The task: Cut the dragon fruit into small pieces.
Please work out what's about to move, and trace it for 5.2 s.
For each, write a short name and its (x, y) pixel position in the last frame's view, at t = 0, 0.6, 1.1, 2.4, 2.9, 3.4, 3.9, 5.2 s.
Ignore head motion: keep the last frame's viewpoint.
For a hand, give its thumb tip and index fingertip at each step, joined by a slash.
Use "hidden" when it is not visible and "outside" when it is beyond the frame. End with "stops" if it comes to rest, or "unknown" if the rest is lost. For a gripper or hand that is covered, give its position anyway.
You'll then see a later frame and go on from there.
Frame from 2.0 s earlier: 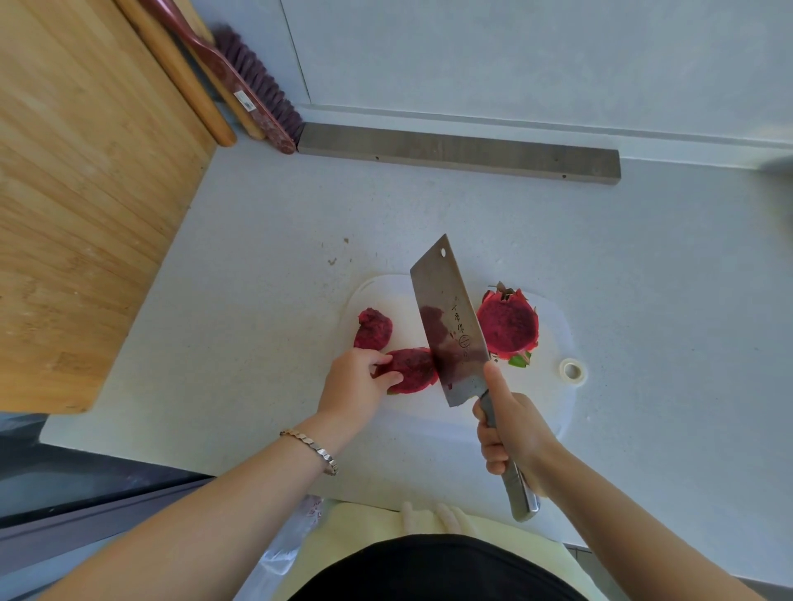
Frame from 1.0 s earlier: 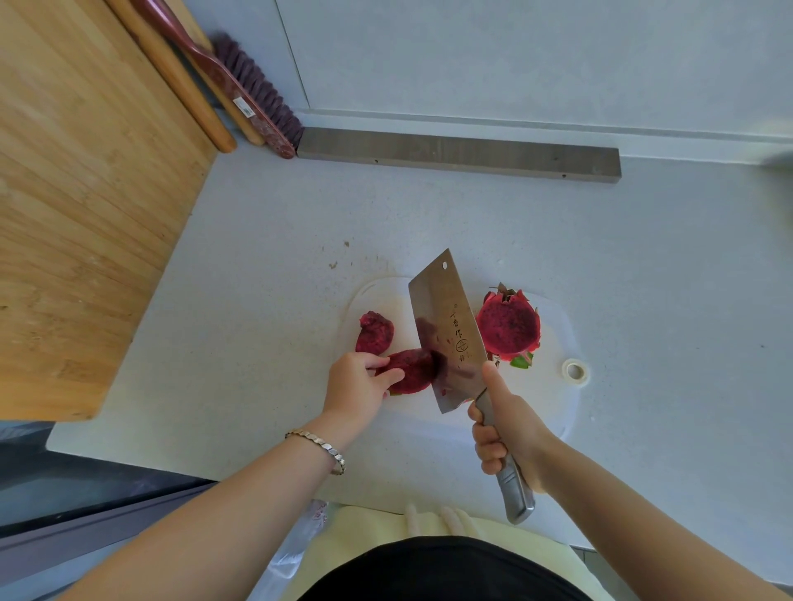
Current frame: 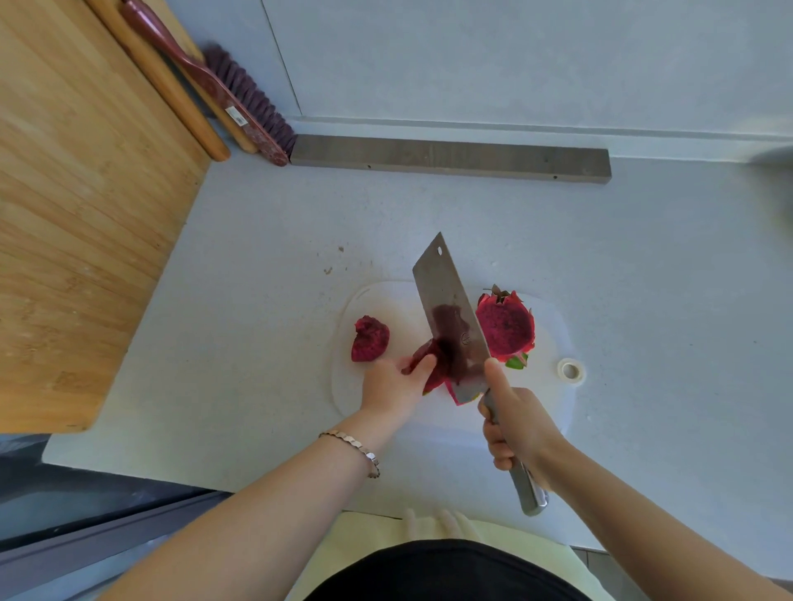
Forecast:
steel cleaver: (457, 340) (453, 338) (460, 339) (433, 317) (445, 316) (462, 322) (458, 336) (456, 339)
oblong dragon fruit wedge: (428, 364) (430, 365) (438, 359) (443, 354) (451, 359) (429, 359) (424, 357) (418, 355)
left hand: (426, 352)/(428, 372) (428, 351)/(419, 376) (451, 372)/(439, 361) (454, 358)/(431, 348) (451, 373)/(439, 342) (443, 376)/(429, 360) (437, 368)/(424, 360) (428, 356)/(404, 336)
right hand: (481, 358)/(500, 414) (472, 354)/(488, 412) (483, 352)/(502, 408) (452, 343)/(463, 392) (465, 338)/(471, 390) (485, 338)/(495, 394) (483, 354)/(502, 409) (477, 351)/(489, 406)

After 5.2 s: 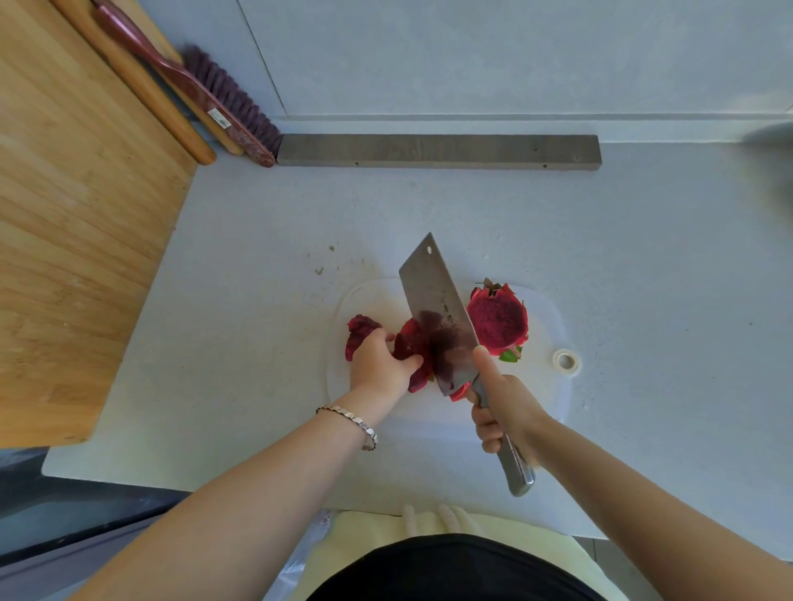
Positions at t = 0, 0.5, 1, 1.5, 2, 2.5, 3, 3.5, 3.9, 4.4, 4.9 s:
steel cleaver: (447, 335) (465, 323) (443, 323) (439, 326) (455, 334) (438, 332) (420, 324) (424, 324) (426, 330) (427, 323) (458, 326)
left hand: (422, 352)/(397, 333) (416, 351)/(405, 335) (419, 351)/(406, 333) (420, 351)/(410, 335) (412, 353)/(405, 332) (405, 352)/(395, 331) (429, 346)/(414, 343) (432, 346)/(419, 342) (416, 341)/(404, 346) (429, 341)/(413, 344) (434, 346)/(415, 346)
right hand: (470, 346)/(482, 400) (488, 332)/(487, 393) (467, 332)/(486, 386) (465, 345)/(488, 398) (482, 340)/(486, 398) (459, 340)/(461, 397) (451, 359)/(467, 400) (447, 356)/(480, 403) (446, 351)/(478, 397) (452, 352)/(483, 399) (485, 339)/(503, 392)

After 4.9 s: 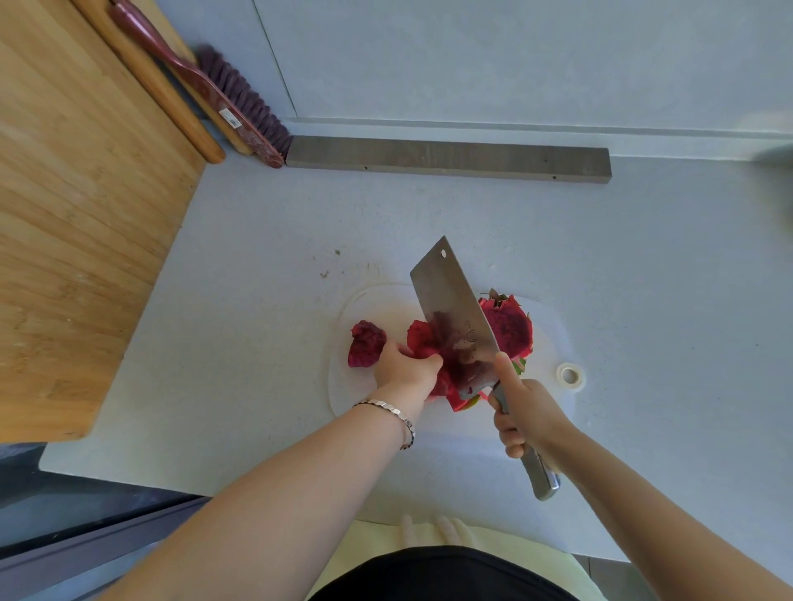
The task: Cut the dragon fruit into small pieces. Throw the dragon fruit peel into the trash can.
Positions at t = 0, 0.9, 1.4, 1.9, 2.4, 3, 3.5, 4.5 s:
steel cleaver: (463, 337) (443, 348) (439, 346) (475, 326) (510, 360) (532, 359) (517, 368) (482, 316)
oblong dragon fruit wedge: (425, 353) (400, 369) (360, 375) (402, 368) stops
bunch of dragon fruit peel: (463, 394) (463, 394) (459, 367) (455, 373) (461, 358) (461, 357) (453, 358) (428, 289)
dragon fruit half with skin: (508, 328) (508, 328) (508, 328) (508, 328) (519, 329) (535, 328) (509, 326) (509, 326)
left hand: (437, 355)/(419, 355) (423, 368)/(397, 360) (342, 421)/(353, 367) (380, 411)/(383, 365) (479, 387)/(446, 351) (480, 388)/(444, 329) (471, 394)/(453, 324) (449, 331)/(428, 264)
right hand: (490, 352)/(507, 406) (463, 367)/(475, 421) (457, 363)/(472, 417) (496, 350)/(520, 404) (534, 392)/(560, 444) (551, 388)/(581, 441) (540, 385)/(565, 441) (506, 334)/(531, 402)

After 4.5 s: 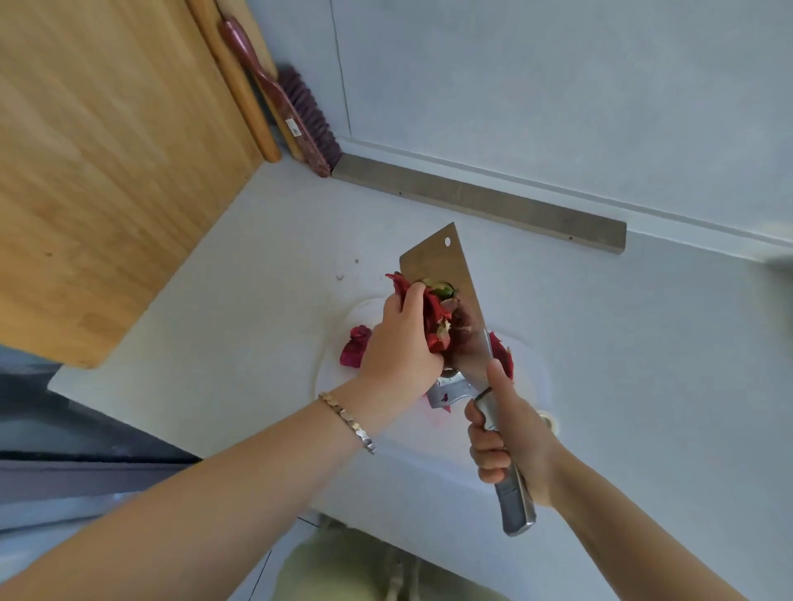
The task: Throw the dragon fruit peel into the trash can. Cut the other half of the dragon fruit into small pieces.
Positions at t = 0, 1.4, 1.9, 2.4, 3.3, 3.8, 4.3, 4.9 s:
steel cleaver: (461, 337) (109, 459) (393, 352) (518, 353) (428, 327) (266, 337) (331, 322) (560, 333)
bunch of dragon fruit peel: (429, 312) (214, 518) (214, 518) (214, 518) (214, 518) (214, 518) hidden hidden
small dragon fruit peel scraps: hidden (429, 398) (429, 398) (444, 394) (374, 363) hidden hidden hidden
dragon fruit half with skin: (501, 356) (501, 356) (501, 356) (501, 356) (501, 356) (501, 356) (501, 356) (487, 370)
left hand: (432, 346)/(426, 282) (84, 494)/(112, 472) (339, 390)/(353, 376) (437, 399)/(445, 382) (368, 374)/(378, 368) (131, 502)/(146, 492) (253, 392)/(259, 379) (493, 413)/(469, 326)
right hand: (479, 358)/(488, 424) (137, 458)/(158, 517) (406, 383)/(434, 433) (530, 390)/(558, 444) (440, 356)/(464, 405) (289, 358)/(316, 400) (345, 345)/(369, 391) (566, 364)/(579, 415)

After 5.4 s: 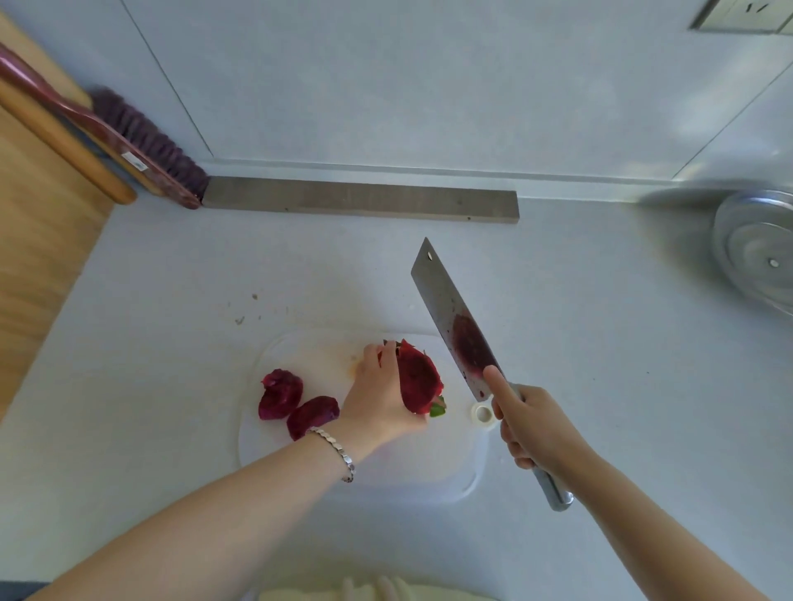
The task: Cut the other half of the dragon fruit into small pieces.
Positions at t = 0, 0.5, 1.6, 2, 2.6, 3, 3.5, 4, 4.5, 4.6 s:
steel cleaver: (467, 341) (462, 356) (428, 376) (429, 382) (413, 364) (421, 371) (441, 348) (445, 386) (439, 390) (437, 390)
dragon fruit half with skin: (416, 378) (395, 385) (411, 372) (413, 372) (414, 374) (413, 372) (405, 394) (401, 415) stops
dragon fruit quarter with green tips: hidden hidden hidden hidden hidden hidden (438, 372) (457, 378) stops
left hand: (431, 413)/(395, 341) (393, 420)/(375, 350) (412, 401)/(401, 354) (414, 396)/(403, 351) (416, 394)/(401, 359) (418, 391)/(398, 349) (413, 408)/(386, 376) (410, 433)/(384, 396) stops
right hand: (479, 368)/(507, 411) (476, 381)/(499, 432) (448, 396)/(469, 450) (446, 394)/(459, 451) (436, 418)/(445, 421) (438, 402)/(442, 453) (462, 373)/(483, 425) (469, 412)/(500, 467) (463, 413)/(492, 471) (462, 413)/(490, 471)

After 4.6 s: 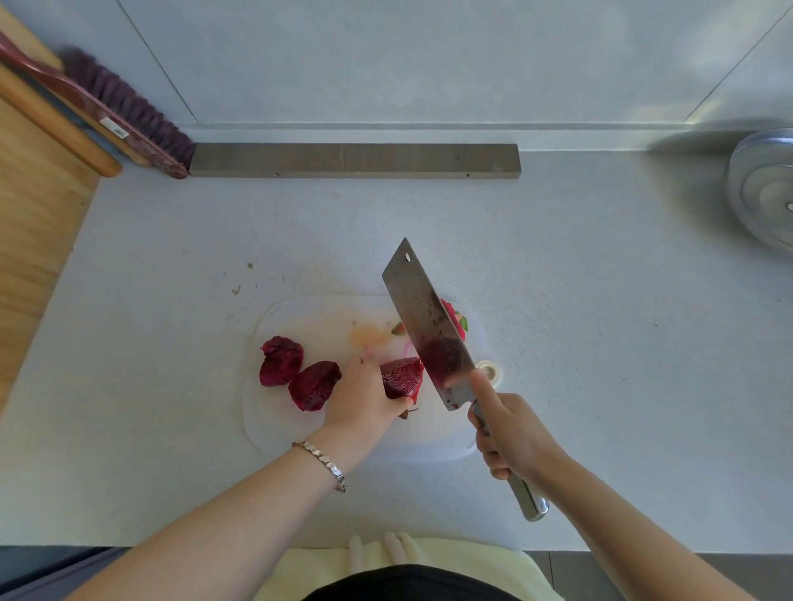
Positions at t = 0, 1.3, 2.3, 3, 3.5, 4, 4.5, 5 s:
steel cleaver: (437, 346) (444, 363) (437, 361) (407, 332) (446, 329) (436, 348) (425, 350) (423, 351)
left hand: (416, 395)/(384, 356) (397, 389)/(383, 366) (398, 393)/(389, 373) (399, 381)/(396, 388) (409, 369)/(401, 396) (403, 368)/(393, 353) (406, 373)/(402, 356) (408, 374)/(406, 355)
right hand: (464, 368)/(494, 423) (475, 375)/(485, 434) (462, 369)/(467, 428) (427, 355)/(444, 406) (466, 340)/(469, 392) (453, 362)/(472, 420) (442, 362)/(463, 420) (440, 363)/(464, 419)

